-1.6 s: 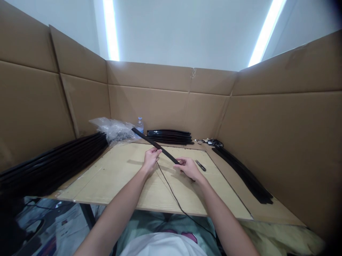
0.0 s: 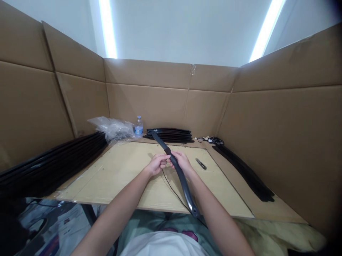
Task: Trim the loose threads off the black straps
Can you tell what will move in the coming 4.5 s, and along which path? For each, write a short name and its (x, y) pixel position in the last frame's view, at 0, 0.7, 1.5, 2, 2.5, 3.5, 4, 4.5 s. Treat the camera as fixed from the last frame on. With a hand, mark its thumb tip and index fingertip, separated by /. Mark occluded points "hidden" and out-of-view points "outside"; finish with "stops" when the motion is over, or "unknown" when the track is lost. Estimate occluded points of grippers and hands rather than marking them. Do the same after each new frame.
curved black strap: (169, 154) (170, 154) (169, 154) (163, 150) (158, 146) (155, 145) (158, 148) (158, 151)
thin black cord: (175, 193) (176, 193) (176, 193) (189, 195) (217, 184) (178, 199) (174, 198) (174, 199)
left hand: (170, 156)/(168, 159) (171, 158)/(167, 160) (168, 153)/(164, 156) (159, 145)/(154, 150) (157, 144)/(152, 149) (153, 143)/(149, 149) (157, 147)/(156, 151) (155, 147)/(153, 153)
right hand: (171, 151)/(169, 155) (172, 151)/(171, 159) (177, 156)/(171, 163) (231, 241)/(228, 249) (325, 232)/outside (170, 163)/(164, 172) (178, 160)/(177, 169) (177, 164)/(176, 169)

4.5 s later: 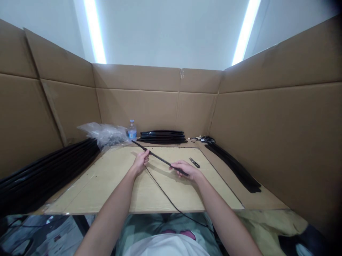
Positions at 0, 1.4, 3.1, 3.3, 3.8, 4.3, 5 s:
right hand: (171, 165)/(171, 170) (169, 161)/(169, 162) (171, 165)/(175, 162) (173, 164)/(175, 163) (171, 162)/(173, 161) stops

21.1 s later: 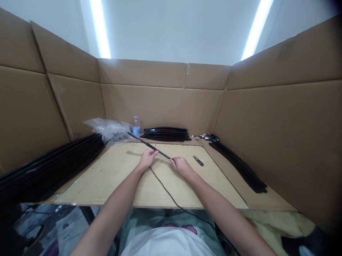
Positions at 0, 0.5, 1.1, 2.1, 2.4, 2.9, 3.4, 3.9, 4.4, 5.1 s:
curved black strap: (154, 149) (154, 147) (155, 148) (158, 148) (158, 148) (158, 148) (162, 149) (168, 154) stops
thin black cord: (173, 198) (173, 198) (173, 198) (174, 198) (175, 198) (175, 198) (177, 197) (180, 195) stops
left hand: (159, 151)/(155, 157) (157, 149)/(157, 155) (159, 150)/(159, 155) (160, 151)/(159, 154) (159, 149)/(158, 153) (159, 150)/(156, 152) (162, 151)/(159, 154) (168, 156)/(166, 160) stops
right hand: (170, 160)/(172, 163) (171, 160)/(174, 159) (174, 161)/(174, 159) (171, 158)/(177, 158) (171, 158)/(177, 157) (170, 161)/(176, 161) (171, 164)/(170, 163) stops

